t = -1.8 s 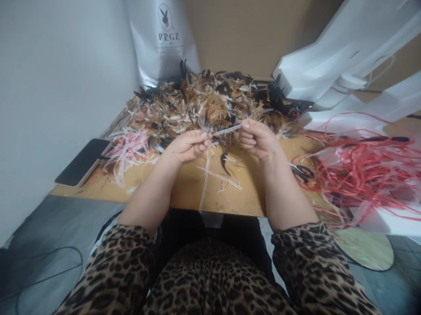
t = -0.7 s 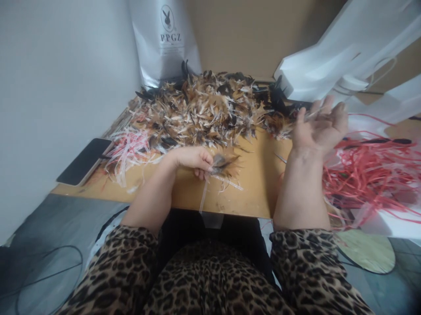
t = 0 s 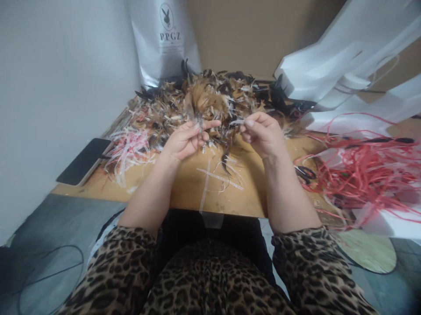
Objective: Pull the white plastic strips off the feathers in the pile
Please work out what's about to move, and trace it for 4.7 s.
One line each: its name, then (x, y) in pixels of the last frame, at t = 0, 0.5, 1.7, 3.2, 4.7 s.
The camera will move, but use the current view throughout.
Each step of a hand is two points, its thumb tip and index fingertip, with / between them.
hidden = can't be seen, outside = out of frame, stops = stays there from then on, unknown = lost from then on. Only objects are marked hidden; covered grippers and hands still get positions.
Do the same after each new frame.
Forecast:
brown feather bundle: (195, 107) (205, 114) (198, 109) (217, 127) (219, 146)
white plastic strip: (237, 123) (245, 115) (232, 122) hidden hidden
left hand: (206, 124)/(206, 128) (211, 130)/(210, 133) (209, 124)/(209, 128) (221, 144)/(217, 147) (216, 154)/(214, 159)
right hand: (248, 119)/(250, 125) (254, 111)/(255, 118) (244, 119)/(246, 124) (226, 136)/(226, 139) (221, 145)/(220, 149)

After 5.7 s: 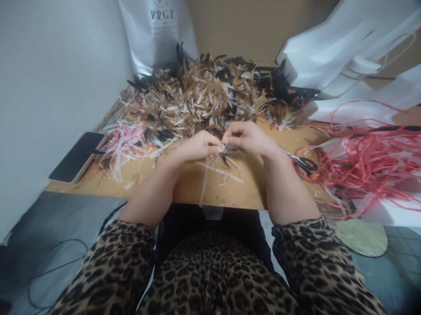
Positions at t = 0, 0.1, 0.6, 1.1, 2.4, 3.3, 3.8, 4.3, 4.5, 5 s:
brown feather bundle: (226, 147) (236, 130) (223, 121) (231, 119) (224, 120) (221, 122) (219, 116) stops
left hand: (223, 152)/(218, 156) (226, 145)/(224, 149) (219, 134)/(221, 134) (222, 134)/(224, 137) (222, 125)/(220, 131) (219, 135)/(216, 134) (216, 129)/(212, 127) (221, 132)/(218, 130) (220, 132)/(219, 128) (220, 135)/(217, 131)
right hand: (222, 141)/(225, 143) (223, 137)/(227, 139) (222, 129)/(223, 132) (221, 128)/(223, 130) (218, 129)/(222, 131) (221, 127)/(226, 131) (222, 130)/(225, 130) (222, 134)/(220, 136) (220, 131)/(220, 133) (219, 131)/(220, 133)

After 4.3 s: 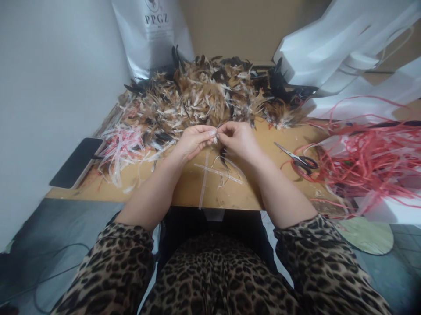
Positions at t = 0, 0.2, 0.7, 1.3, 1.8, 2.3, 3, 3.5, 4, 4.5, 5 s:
brown feather bundle: (217, 120) (216, 120) (215, 120) (217, 123) (217, 132) (217, 132) (216, 131) (214, 127) (213, 125) (216, 130) (216, 130)
left hand: (218, 133)/(215, 131) (217, 133)/(215, 129) (217, 137)/(214, 133) (218, 136)/(214, 136) (218, 141)/(215, 140) (218, 141)/(215, 140) (218, 140)/(214, 139) (215, 136)/(212, 136) stops
right hand: (219, 135)/(217, 137) (217, 133)/(217, 135) (216, 132)/(217, 134) (222, 124)/(219, 120) (217, 139)/(213, 135) (216, 136)/(215, 138) (215, 140)/(215, 138) (216, 137)/(218, 139) (215, 137)/(217, 138) (217, 135)/(214, 135) (218, 136)/(214, 132)

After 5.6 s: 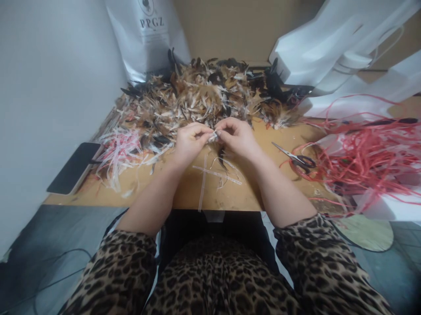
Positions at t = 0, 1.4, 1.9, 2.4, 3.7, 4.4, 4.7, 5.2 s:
brown feather bundle: (214, 129) (208, 115) (210, 109) (212, 112) (212, 114) (213, 118) (214, 116) (218, 121)
right hand: (219, 132)/(218, 134) (220, 126)/(218, 127) (214, 129)/(217, 127) (214, 129)/(222, 128) (213, 130)/(219, 131) (212, 128)/(220, 130) (211, 129)/(217, 126) (215, 125)/(219, 126)

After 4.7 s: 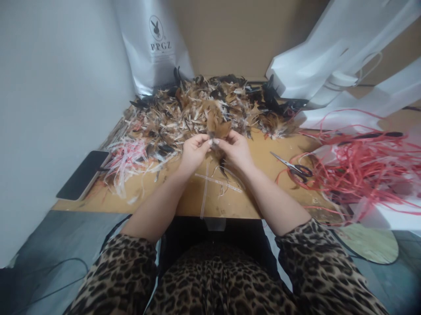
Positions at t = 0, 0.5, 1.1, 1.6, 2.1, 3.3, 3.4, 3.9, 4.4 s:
brown feather bundle: (216, 129) (219, 133) (205, 120) (210, 124) (201, 117) (188, 110) (192, 111) (215, 125) (263, 116)
thin white plastic strand: hidden hidden (212, 145) (221, 134) (246, 128) hidden hidden hidden hidden
left hand: (216, 140)/(212, 141) (217, 144)/(213, 142) (206, 136)/(200, 136) (211, 139)/(203, 137) (200, 133)/(193, 132) (186, 125)/(183, 124) (190, 126)/(186, 124) (217, 141)/(209, 138) (225, 154)/(224, 149)
right hand: (213, 140)/(218, 138) (217, 137)/(221, 137) (218, 151)/(216, 150) (233, 130)/(243, 135) (266, 114)/(273, 124) unknown

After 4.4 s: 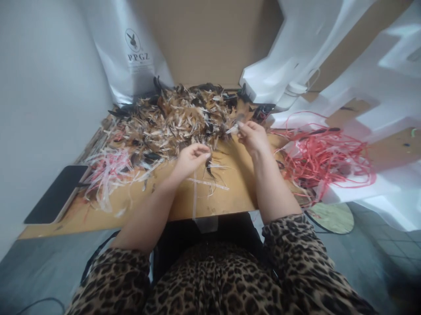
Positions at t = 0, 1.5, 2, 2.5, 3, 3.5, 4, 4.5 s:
left hand: (210, 156)/(209, 151) (209, 155)/(210, 152) (246, 178)/(249, 173) (214, 155)/(216, 160) (219, 160)/(219, 149) (216, 173)/(211, 161) (163, 167)/(166, 168) (96, 229)/(93, 230)
right hand: (236, 123)/(244, 130) (258, 171)/(255, 171) (261, 161)/(261, 162) (350, 123)/(356, 141) (295, 124)/(275, 135) (250, 137)/(211, 153) (258, 139)/(234, 142) (229, 157)/(229, 158)

